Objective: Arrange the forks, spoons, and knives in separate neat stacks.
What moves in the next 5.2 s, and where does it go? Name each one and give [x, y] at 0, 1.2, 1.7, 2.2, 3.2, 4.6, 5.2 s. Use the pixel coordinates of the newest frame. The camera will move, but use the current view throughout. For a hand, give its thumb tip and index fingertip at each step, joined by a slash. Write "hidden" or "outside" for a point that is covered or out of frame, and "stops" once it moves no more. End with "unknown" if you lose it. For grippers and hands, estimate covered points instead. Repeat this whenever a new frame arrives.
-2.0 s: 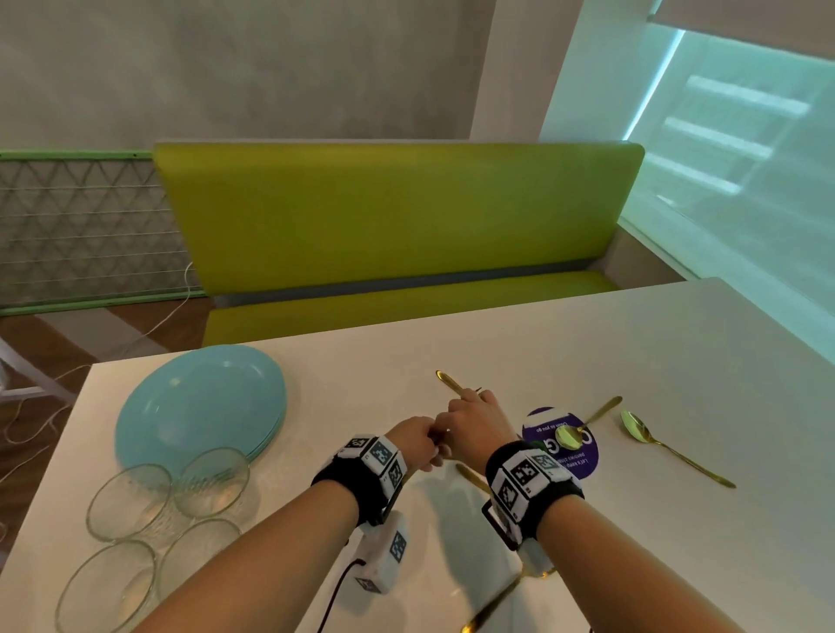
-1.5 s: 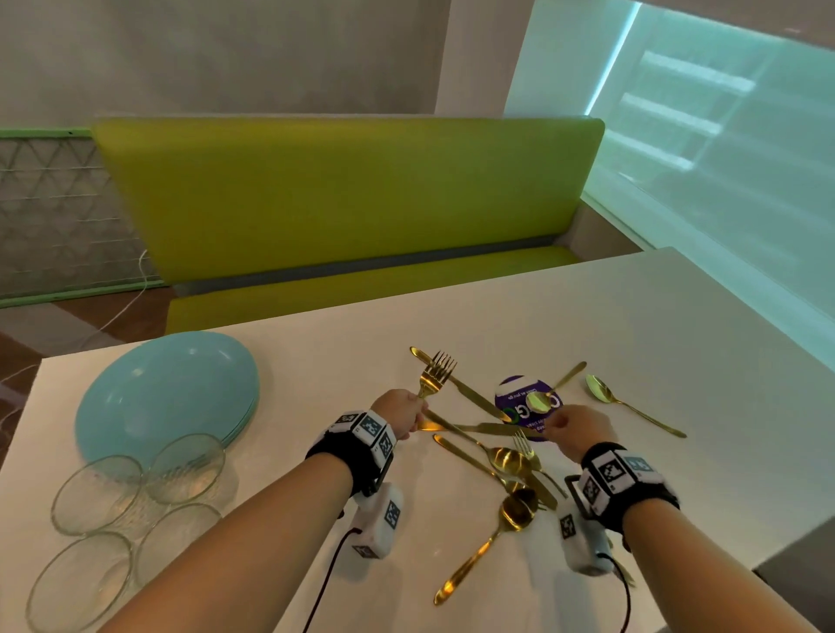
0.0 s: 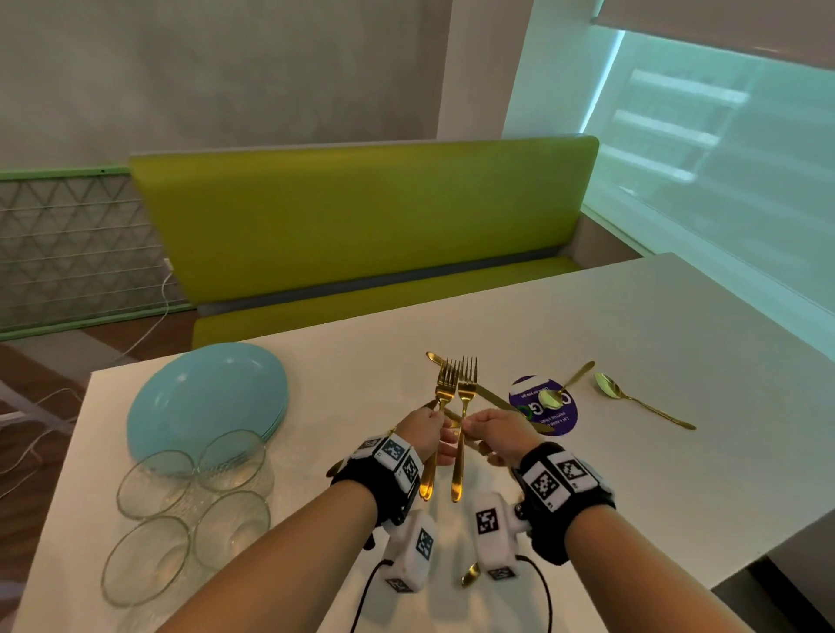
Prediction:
bunch of gold forks: [437, 426] [404, 419] [407, 412] [410, 403] [445, 467] [454, 389] [457, 388]
gold fork: [481, 442] [481, 442] [481, 442] [485, 452] [473, 418] hidden hidden
gold spoon: [568, 385] [568, 385] [568, 385] [568, 385] [568, 385] [562, 390] [551, 375]
left hand: [439, 412]/[453, 425] [394, 428]/[407, 436] [402, 418]/[414, 426] [412, 409]/[420, 418] [463, 462]/[467, 453] [454, 383]/[465, 384] [460, 379]/[470, 380]
right hand: [462, 420]/[461, 428] [505, 456]/[504, 458] [505, 445]/[505, 446] [496, 448]/[498, 450] [455, 435]/[449, 425] [568, 376]/[563, 380] [543, 373]/[541, 374]

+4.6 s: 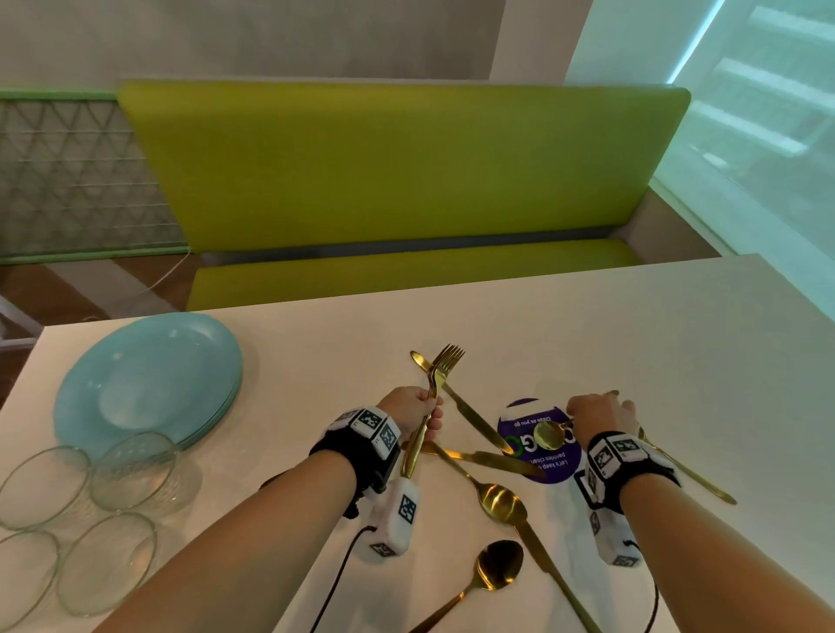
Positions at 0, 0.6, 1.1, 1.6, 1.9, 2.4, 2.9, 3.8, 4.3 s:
bunch of gold forks: [428, 409] [433, 407] [433, 401] [436, 414] [426, 416] [417, 408] [386, 412] [409, 441] [436, 421]
gold spoon: [569, 426] [558, 404] [466, 385] [451, 404] [438, 402] hidden hidden hidden hidden
gold spoon: [475, 482] [475, 482] [475, 482] [475, 482] [475, 482] [475, 482] [449, 461] [444, 412] [445, 410]
left hand: [431, 401]/[441, 406] [440, 395]/[451, 401] [440, 393]/[448, 396] [449, 411]/[456, 396] [440, 412]/[446, 392] [427, 416]/[428, 397] [397, 413]/[398, 399] [418, 467]/[424, 436] [438, 449]/[448, 433]
right hand: [580, 409]/[574, 411] [549, 400]/[547, 399] [461, 380]/[463, 385] [448, 394]/[447, 400] [434, 396]/[442, 398] [424, 396]/[429, 401] [453, 470]/[467, 461] [423, 425]/[416, 413] [443, 427]/[440, 421]

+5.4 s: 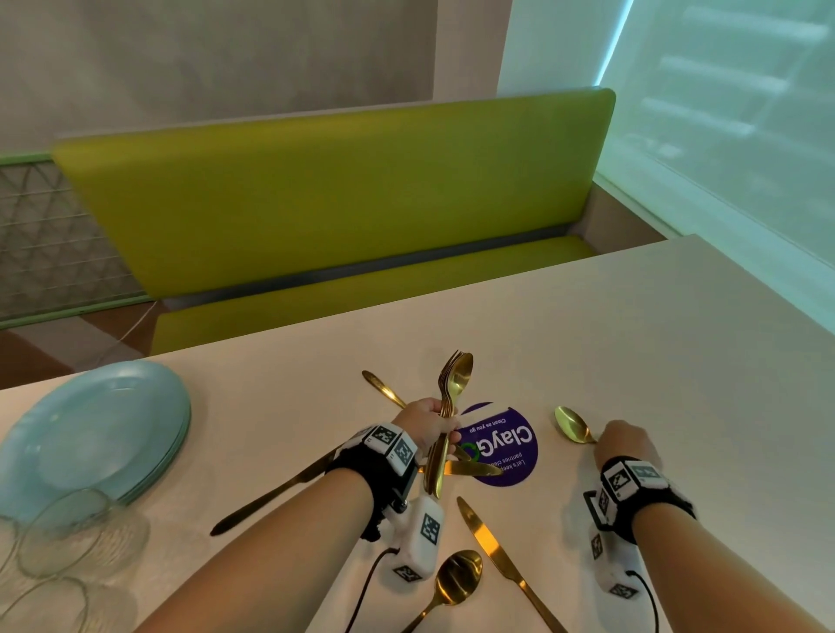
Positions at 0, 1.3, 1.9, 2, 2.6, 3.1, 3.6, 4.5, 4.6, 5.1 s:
bunch of gold forks: [445, 420] [412, 456] [307, 578] [289, 594] outside outside outside outside outside outside
gold spoon: [611, 448] [421, 460] hidden hidden hidden hidden hidden hidden hidden hidden
gold spoon: [434, 602] [434, 602] [434, 602] [434, 602] [434, 602] [402, 619] outside hidden hidden hidden
left hand: [457, 421]/[460, 415] [428, 458]/[431, 449] [319, 588]/[324, 562] [301, 603]/[308, 572] outside/[259, 621] [256, 628]/[250, 626] outside outside outside outside
right hand: [617, 449]/[611, 456] [427, 441]/[420, 446] [318, 558]/[327, 571] [310, 573]/[318, 593] [415, 599]/[428, 619] [395, 602]/outside outside outside outside outside

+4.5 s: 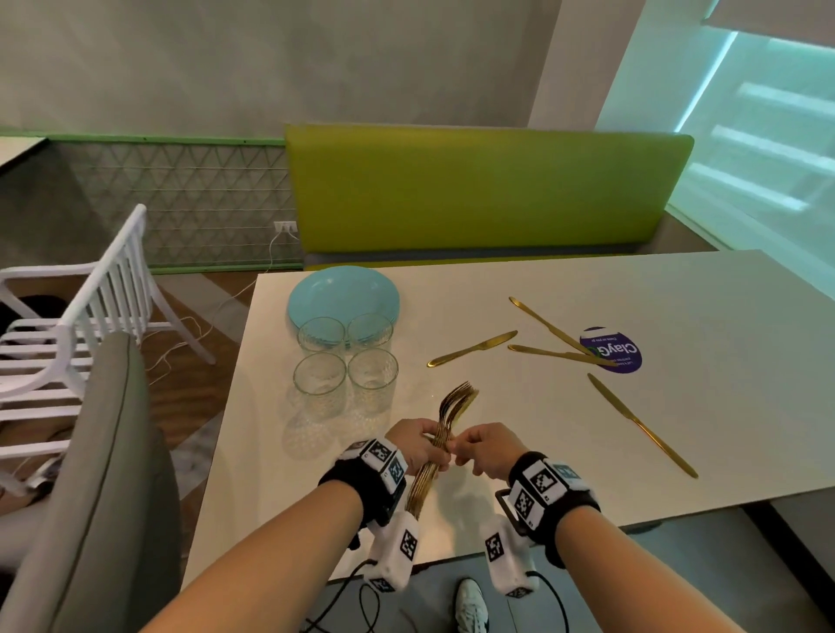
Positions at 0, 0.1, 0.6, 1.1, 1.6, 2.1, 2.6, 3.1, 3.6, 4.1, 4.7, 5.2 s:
bunch of gold forks: [437, 446] [423, 449] [343, 456] [333, 454] [328, 453] [336, 451] hidden hidden hidden hidden hidden hidden
gold knife: [641, 424] [641, 424] [641, 424] [641, 424] [641, 424] [641, 424] [641, 424] [641, 424] [634, 418] [631, 413] [630, 356] [608, 338]
gold knife: [562, 355] [562, 355] [562, 355] [562, 355] [562, 355] [562, 355] [562, 355] [562, 355] [562, 355] [570, 358] [567, 366] [547, 364]
left hand: [446, 464]/[454, 444] [429, 469]/[435, 447] [330, 464]/[336, 457] [308, 466]/[319, 451] [314, 471]/[314, 450] [333, 458]/[323, 434] [453, 384]/[447, 375] [538, 342]/[530, 341] [551, 344]/[545, 344] [544, 344]/[541, 342] [542, 354]/[539, 359] [549, 359]/[543, 358]
right hand: [447, 440]/[452, 452] [446, 444]/[453, 457] [455, 452]/[463, 463] [459, 456]/[467, 467] [450, 456]/[458, 465] [450, 446]/[458, 454] [498, 407]/[504, 416] [620, 415]/[637, 419] [642, 427]/[648, 420] [635, 415]/[642, 408] [629, 363]/[633, 368] [606, 343]/[610, 350]

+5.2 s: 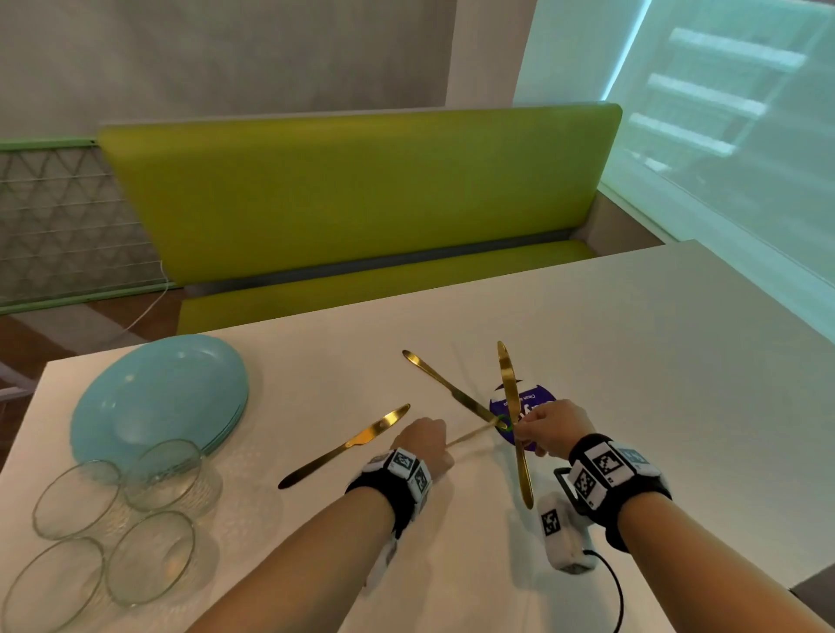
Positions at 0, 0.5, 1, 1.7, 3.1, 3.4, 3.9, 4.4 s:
gold knife: [515, 423] [412, 412] [363, 418] hidden hidden hidden hidden hidden
gold knife: [450, 444] [398, 411] [366, 416] [303, 388] [324, 410] [339, 412] [355, 412] [361, 405]
gold knife: [347, 445] hidden hidden [340, 449] [349, 423] [343, 409] hidden hidden
left hand: [445, 450]/[440, 446] [403, 420]/[402, 421] [362, 430]/[373, 422] [298, 392]/[308, 395] [317, 418]/[325, 415] [338, 421]/[350, 420] [349, 417]/[357, 421] [358, 409]/[366, 405]
right hand: [513, 428]/[518, 440] [415, 417]/[409, 424] [366, 424]/[363, 432] [325, 446]/[346, 468] [346, 430]/[353, 448] [348, 415]/[350, 437] [354, 425]/[359, 440] [357, 416]/[358, 419]

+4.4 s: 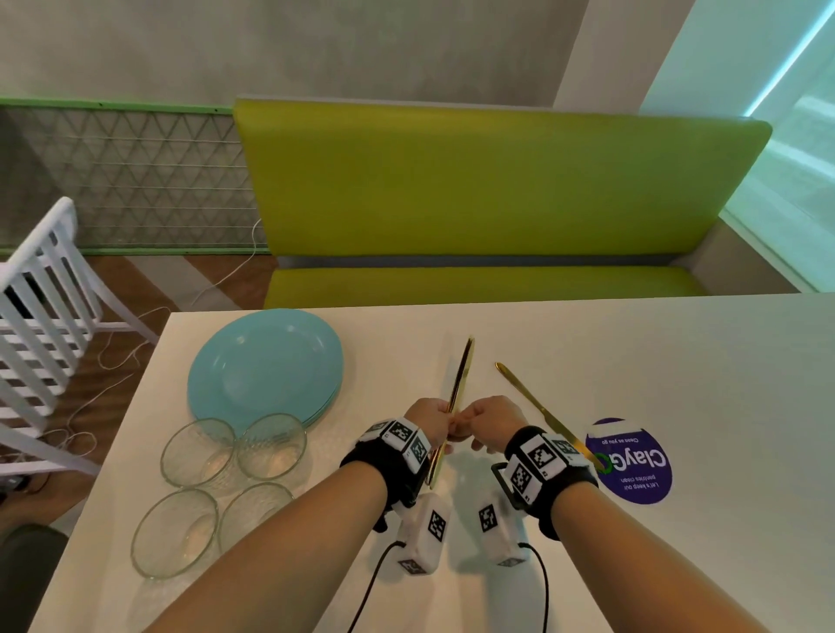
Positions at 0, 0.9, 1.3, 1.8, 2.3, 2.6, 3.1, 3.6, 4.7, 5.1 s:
gold knife: [451, 412] [439, 403] [442, 404] [451, 397] [504, 436] [523, 446] [544, 440] [524, 446] outside outside
gold knife: [548, 416] [527, 421] [511, 436] [513, 437] [531, 442] [548, 444] hidden hidden hidden hidden
left hand: [453, 418]/[457, 414] [438, 407]/[448, 408] [444, 410]/[451, 407] [456, 413]/[464, 399] [502, 480]/[510, 463] [519, 488]/[535, 469] [526, 483]/[548, 468] [528, 460]/[530, 452] outside outside
right hand: [454, 426]/[458, 431] [528, 408]/[523, 412] [504, 433]/[500, 430] [505, 429]/[494, 426] [515, 451]/[501, 444] [530, 465]/[517, 456] [541, 458]/[531, 450] [558, 446]/[548, 441] outside outside

